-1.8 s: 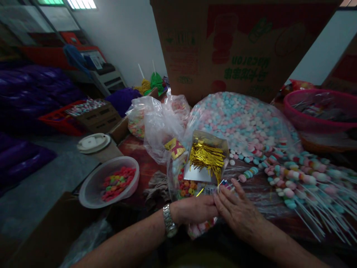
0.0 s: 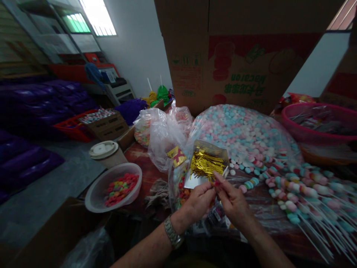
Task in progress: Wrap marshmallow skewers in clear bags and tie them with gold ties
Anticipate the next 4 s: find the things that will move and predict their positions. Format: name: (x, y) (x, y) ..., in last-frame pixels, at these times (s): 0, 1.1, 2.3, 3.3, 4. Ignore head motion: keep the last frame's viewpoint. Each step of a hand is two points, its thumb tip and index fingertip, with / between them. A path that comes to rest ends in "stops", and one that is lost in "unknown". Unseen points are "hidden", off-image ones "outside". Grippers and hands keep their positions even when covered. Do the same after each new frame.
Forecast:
pink marshmallow skewer: (213, 199) (211, 185) hidden hidden hidden
clear printed candy bag: (213, 199) (211, 185) hidden hidden hidden
clear printed candy bag: hidden hidden (221, 209) (227, 206) (228, 195)
left hand: (218, 189)/(219, 194) (184, 165)/(208, 173) (215, 198)/(213, 202) (223, 204)/(221, 208) (222, 197)/(225, 196)
right hand: (219, 188)/(211, 174) (218, 200)/(215, 208) unknown

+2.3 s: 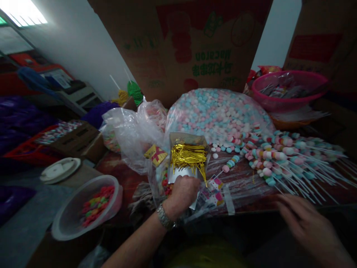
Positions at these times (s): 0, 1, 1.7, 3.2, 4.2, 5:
blue, green and pink marshmallow skewer: (231, 163) (231, 163) hidden (244, 187) (212, 198) (204, 186)
clear printed candy bag: (205, 195) (208, 192) (206, 182) (213, 190) (208, 198) (199, 183)
left hand: (198, 186)/(198, 191) (204, 191)/(203, 196) (199, 186)/(203, 184) (208, 193)/(214, 193) (212, 211)/(208, 199) (191, 156)/(194, 159)

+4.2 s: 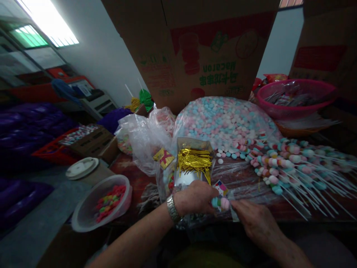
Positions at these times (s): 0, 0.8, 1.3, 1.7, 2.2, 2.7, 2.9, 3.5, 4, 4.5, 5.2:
blue, green and pink marshmallow skewer: (217, 203) (208, 190) (207, 184) (205, 180) (204, 166) (205, 191) (199, 192) (185, 195) (175, 197) (179, 192) (184, 190)
clear printed candy bag: (214, 202) (204, 186) (209, 186) (207, 182) (205, 168) (208, 191) (203, 190) (188, 194) (176, 198) (181, 193) (185, 190)
left hand: (217, 214)/(213, 203) (197, 159)/(200, 163) (201, 163)/(207, 169) (207, 166)/(207, 165) (221, 178)/(229, 188) (208, 193)/(213, 185) (210, 191)/(210, 199) (202, 216)/(207, 215) (184, 182)/(183, 188) (189, 176)/(187, 183) (192, 176)/(191, 182)
right hand: (240, 209)/(228, 206) (225, 209)/(219, 207) (224, 203)/(217, 201) (218, 197)/(216, 208) (219, 193)/(211, 191) (223, 199)/(225, 211) (224, 192)/(215, 187) (207, 223)/(212, 232) (202, 166)/(201, 170) (206, 157)/(203, 158) (209, 160)/(210, 164)

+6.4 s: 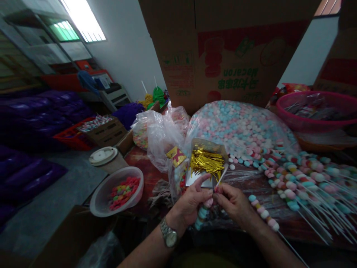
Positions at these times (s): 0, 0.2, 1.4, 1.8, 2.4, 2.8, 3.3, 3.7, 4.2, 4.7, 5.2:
blue, green and pink marshmallow skewer: (203, 212) (204, 207) (225, 170) (279, 195) hidden hidden hidden hidden hidden hidden hidden
clear printed candy bag: (203, 212) (204, 207) (226, 168) (279, 195) hidden hidden hidden hidden hidden hidden hidden
clear printed candy bag: hidden hidden hidden hidden (226, 190) (220, 182) (224, 188) (220, 175) (221, 179) (220, 182) (228, 200)
left hand: (214, 194)/(214, 179) (214, 187)/(211, 189) (211, 191)/(218, 190) (259, 213)/(258, 209) (229, 191)/(225, 191) (220, 185)/(217, 186) (220, 191)/(217, 192) (218, 179)/(216, 179) (213, 183)/(211, 187) (216, 189)/(214, 190) (224, 201)/(221, 206)
right hand: (213, 194)/(215, 202) (215, 191)/(213, 196) (215, 192)/(218, 210) (283, 214)/(280, 205) unknown

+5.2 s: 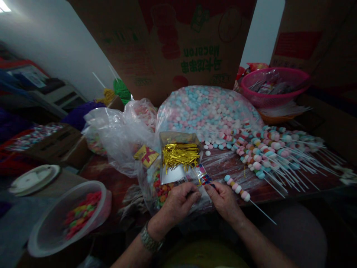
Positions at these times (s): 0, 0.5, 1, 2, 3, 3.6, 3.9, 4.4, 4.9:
multicolored marshmallow skewer with orange rings: (237, 188) (237, 188) (237, 187) (219, 199) (195, 182) (187, 160) (170, 183) (167, 234) (151, 230)
clear printed candy bag: (202, 191) (204, 192) (199, 184) (210, 198) (196, 182) (193, 163) (182, 179) (175, 229) (164, 226)
left hand: (198, 193)/(196, 198) (203, 196)/(199, 200) (192, 191)/(198, 186) (219, 217)/(211, 195) (199, 164)/(199, 169) (208, 189)/(209, 191) (187, 181)/(186, 181) (198, 209)/(193, 217) (186, 219)/(190, 216)
right hand: (206, 187)/(208, 197) (211, 186)/(215, 199) (266, 206)/(257, 205) (246, 205)/(236, 206) (206, 197)/(208, 209) (208, 184)/(205, 191) (205, 174)/(204, 176) (196, 210)/(188, 204) (192, 215)/(195, 228)

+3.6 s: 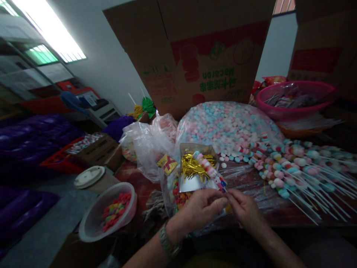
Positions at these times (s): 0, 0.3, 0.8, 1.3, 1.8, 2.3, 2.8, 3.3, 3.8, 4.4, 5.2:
multicolored marshmallow skewer with orange rings: (208, 167) (193, 187) (194, 234) (183, 229) (173, 225) (180, 221) (189, 220) (190, 224) (190, 220) (199, 179) hidden
clear printed candy bag: (211, 172) (200, 187) (194, 234) (184, 230) (175, 226) (182, 221) (191, 221) (192, 224) (191, 220) (199, 180) hidden
gold twist tie: hidden hidden hidden hidden hidden (212, 189) (194, 193) (199, 200) (202, 197) (198, 197) hidden
left hand: (226, 197)/(227, 201) (205, 189)/(204, 189) (216, 217)/(211, 225) (204, 227)/(207, 225) (182, 204)/(183, 207) (187, 200)/(188, 204) (197, 198)/(197, 205) (198, 201)/(197, 209) (199, 197)/(197, 188) (201, 200)/(203, 210) (233, 185)/(234, 184)
right hand: (226, 194)/(222, 201) (222, 184)/(221, 186) (214, 219)/(205, 212) (209, 224)/(213, 238) (203, 203)/(203, 207) (217, 192)/(217, 196) (197, 198)/(195, 196) (198, 202)/(198, 202) (203, 199)/(202, 206) (194, 201)/(199, 209) unknown

